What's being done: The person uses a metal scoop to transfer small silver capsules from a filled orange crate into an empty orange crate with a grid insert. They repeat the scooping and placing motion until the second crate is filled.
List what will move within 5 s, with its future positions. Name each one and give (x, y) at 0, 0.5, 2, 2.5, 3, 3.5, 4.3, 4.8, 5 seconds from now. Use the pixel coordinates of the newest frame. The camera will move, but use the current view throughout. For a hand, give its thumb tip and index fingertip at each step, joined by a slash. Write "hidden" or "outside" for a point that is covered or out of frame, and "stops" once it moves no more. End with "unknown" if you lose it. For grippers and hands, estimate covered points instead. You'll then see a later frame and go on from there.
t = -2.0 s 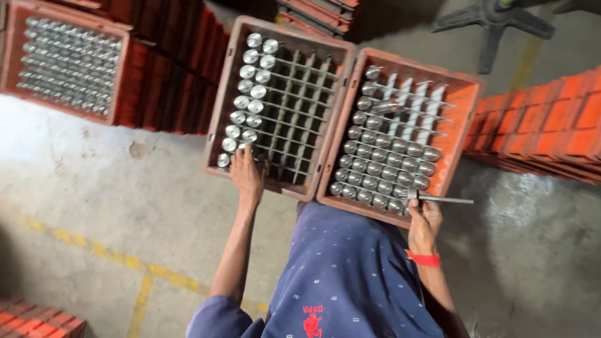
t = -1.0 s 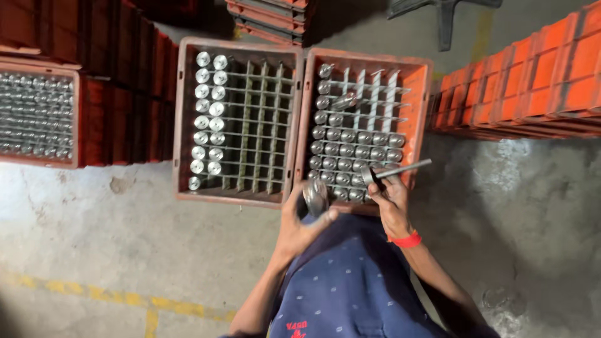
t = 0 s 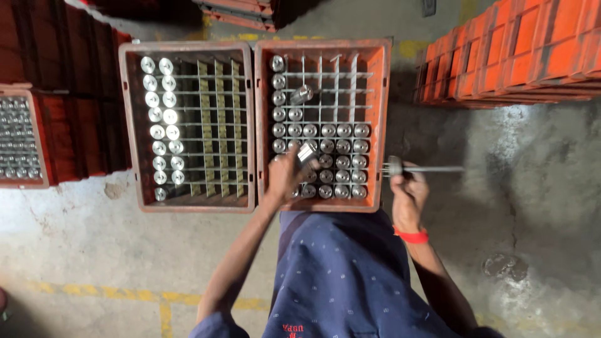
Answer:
metal pin gauge with long handle: (413, 169) (413, 186) (333, 172) (355, 193) (419, 172) (394, 180) (349, 169) (361, 184) (372, 191)
silver metal cylinder: (303, 156) (291, 82) stops
silver metal cylinder: (177, 177) (177, 177) (273, 178) (324, 200) (295, 90) (293, 64) stops
silver metal cylinder: (177, 162) (177, 162) (177, 162) (177, 162) (177, 162) (177, 162) (202, 170) (325, 196) (336, 198)
left hand: (319, 162)/(299, 143) (291, 88)/(301, 62) (282, 177)/(279, 171) (326, 210)/(324, 189) (298, 101)/(296, 69) (278, 140)/(276, 127) (233, 165)/(223, 165) (326, 203)/(323, 186) (337, 207)/(337, 186)
right hand: (394, 177)/(401, 164) (397, 190)/(402, 179) (321, 191)/(323, 171) (336, 213)/(343, 189) (397, 177)/(407, 164) (375, 187)/(382, 173) (335, 184)/(336, 169) (345, 202)/(350, 180) (355, 206)/(361, 185)

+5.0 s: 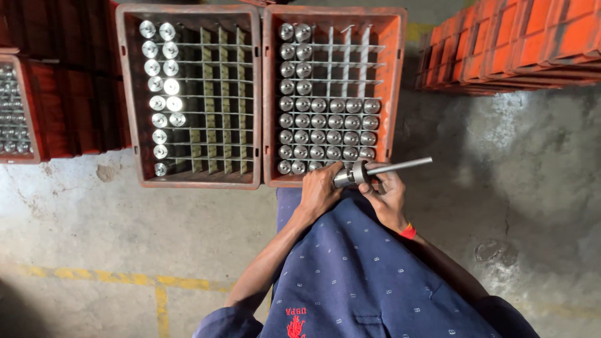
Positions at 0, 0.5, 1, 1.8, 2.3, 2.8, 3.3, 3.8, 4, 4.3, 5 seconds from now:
metal pin gauge with long handle: (378, 170) (392, 157) (403, 161) (389, 161) (378, 154) (404, 148) (378, 150) (348, 149) (339, 146) (352, 167) (408, 150)
silver metal cylinder: (342, 177) (340, 169) (335, 180) (335, 171) (341, 171) (321, 89) stops
silver metal cylinder: (177, 119) (177, 119) (177, 119) (177, 119) (177, 119) (177, 119) (183, 120) (209, 143) (287, 160) (325, 176) (320, 69)
left hand: (341, 187)/(342, 167) (342, 180)/(340, 163) (349, 190)/(342, 181) (337, 181)/(335, 161) (349, 186)/(343, 161) (302, 111)/(315, 85) (200, 124)/(178, 109) (246, 136)/(236, 134) (299, 161)/(292, 150) (327, 183)/(328, 165) (312, 79)/(325, 51)
right hand: (361, 185)/(367, 165) (375, 170)/(380, 154) (388, 176)/(387, 157) (368, 179)/(375, 157) (363, 169)/(366, 152) (382, 157)/(388, 140) (360, 162)/(366, 143) (334, 166)/(336, 148) (325, 167)/(328, 148) (337, 187)/(339, 164) (385, 153)/(393, 140)

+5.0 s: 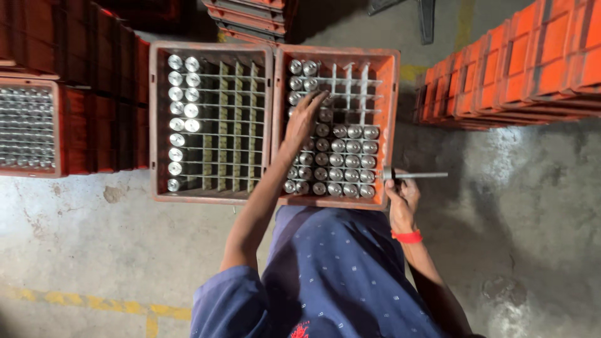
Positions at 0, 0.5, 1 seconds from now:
metal pin gauge with long handle: (406, 175) (384, 181) (347, 171)
silver metal cylinder: (192, 125) (195, 125) (223, 152)
left hand: (317, 108)/(329, 84) (209, 127)/(192, 110) (257, 144)/(252, 147)
right hand: (385, 178)/(392, 165) (364, 183)/(371, 172) (331, 184)/(334, 168)

